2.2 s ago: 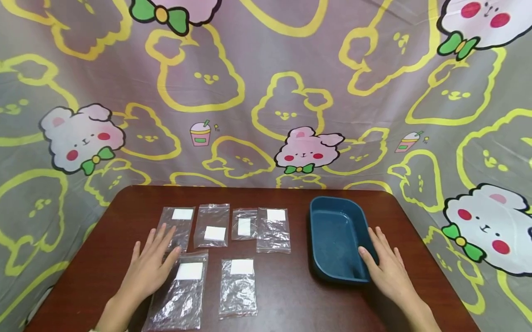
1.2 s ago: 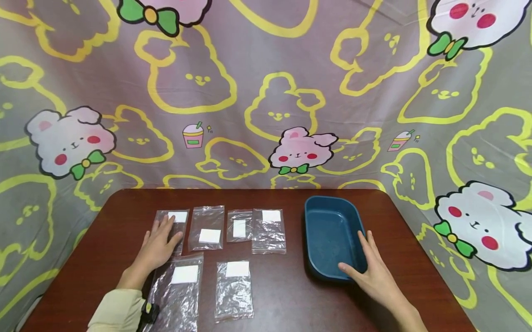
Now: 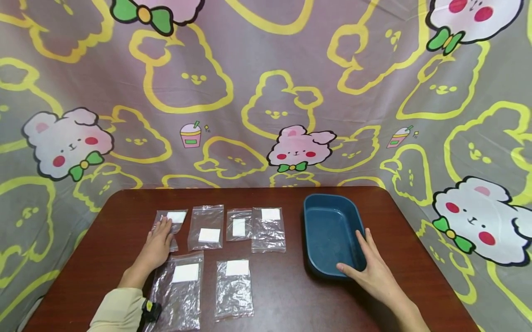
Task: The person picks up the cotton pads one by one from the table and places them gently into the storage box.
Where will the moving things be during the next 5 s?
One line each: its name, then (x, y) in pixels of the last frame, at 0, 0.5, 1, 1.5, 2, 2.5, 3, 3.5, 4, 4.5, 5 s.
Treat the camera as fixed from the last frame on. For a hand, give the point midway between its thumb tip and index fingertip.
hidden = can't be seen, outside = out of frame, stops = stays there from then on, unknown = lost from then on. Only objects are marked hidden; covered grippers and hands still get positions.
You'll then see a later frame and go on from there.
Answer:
small clear zip bag with white pad: (169, 231) (169, 230) (166, 224) (166, 219) (181, 216) (224, 213) (277, 215) (322, 222) (339, 224) (340, 227) (328, 236)
left hand: (170, 228) (169, 228) (164, 220) (163, 215) (179, 211) (224, 209) (279, 211) (322, 222) (341, 225) (343, 227) (345, 230)

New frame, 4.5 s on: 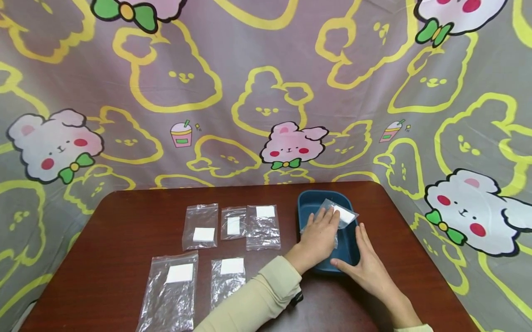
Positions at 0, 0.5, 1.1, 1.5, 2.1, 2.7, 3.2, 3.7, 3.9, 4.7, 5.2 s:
small clear zip bag with white pad: (334, 223) (322, 233) stops
left hand: (337, 223) (338, 226) (325, 226) (306, 224) (243, 235) (191, 253) (185, 263) (184, 264) (182, 264) (181, 263) (179, 259)

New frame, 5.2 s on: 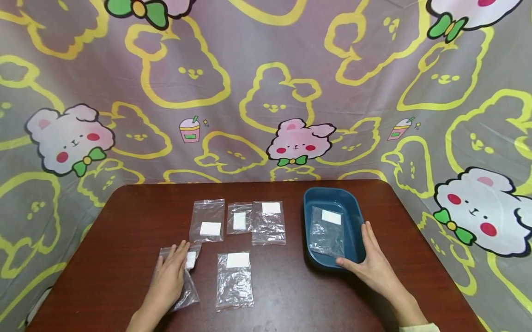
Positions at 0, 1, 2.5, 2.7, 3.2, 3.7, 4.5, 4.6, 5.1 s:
large clear zip bag with white pad: (177, 276) (169, 255) (193, 248) (199, 246) (207, 243) (218, 241) (236, 238) (238, 237) (247, 236)
left hand: (186, 252) (176, 231) (201, 224) (206, 221) (214, 218) (227, 218) (246, 216) (248, 216) (258, 215)

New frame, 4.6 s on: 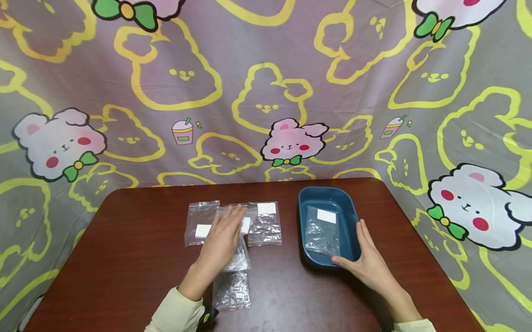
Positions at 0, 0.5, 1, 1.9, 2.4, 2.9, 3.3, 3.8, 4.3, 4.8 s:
large clear zip bag with white pad: (234, 239) (242, 238) (255, 239) (285, 237) (299, 235) (312, 234) (318, 231) (325, 230) (326, 230) (322, 234)
left hand: (243, 217) (253, 216) (266, 218) (297, 216) (310, 215) (322, 214) (328, 213) (336, 213) (340, 213) (343, 217)

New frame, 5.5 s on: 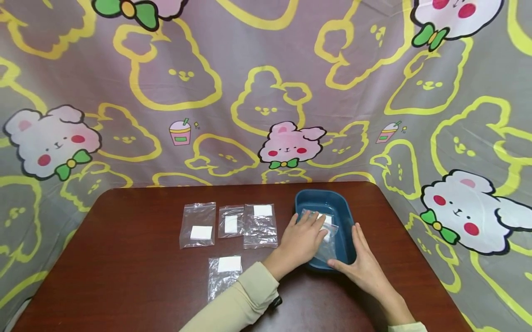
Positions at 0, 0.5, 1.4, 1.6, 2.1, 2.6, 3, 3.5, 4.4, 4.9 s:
crinkled clear zip bag with white pad: (226, 283) (226, 283) (226, 283) (226, 283) (225, 281) (222, 277) (216, 271) (209, 260) (201, 243) (199, 237)
left hand: (326, 224) (298, 232) (240, 264) (240, 268) (237, 268) (231, 263) (225, 258) (218, 247) (210, 229) (207, 224)

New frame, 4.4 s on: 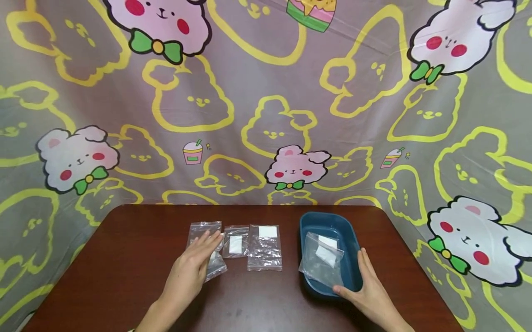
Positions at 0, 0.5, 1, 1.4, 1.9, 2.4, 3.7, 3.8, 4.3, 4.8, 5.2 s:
crinkled clear zip bag with white pad: (206, 258) (205, 252) (210, 249) (222, 246) (242, 244) (270, 244) (321, 251) (324, 251) (331, 251) (332, 253) (329, 255)
left hand: (216, 245) (213, 239) (219, 236) (231, 234) (252, 233) (282, 233) (336, 241) (339, 242) (348, 243) stops

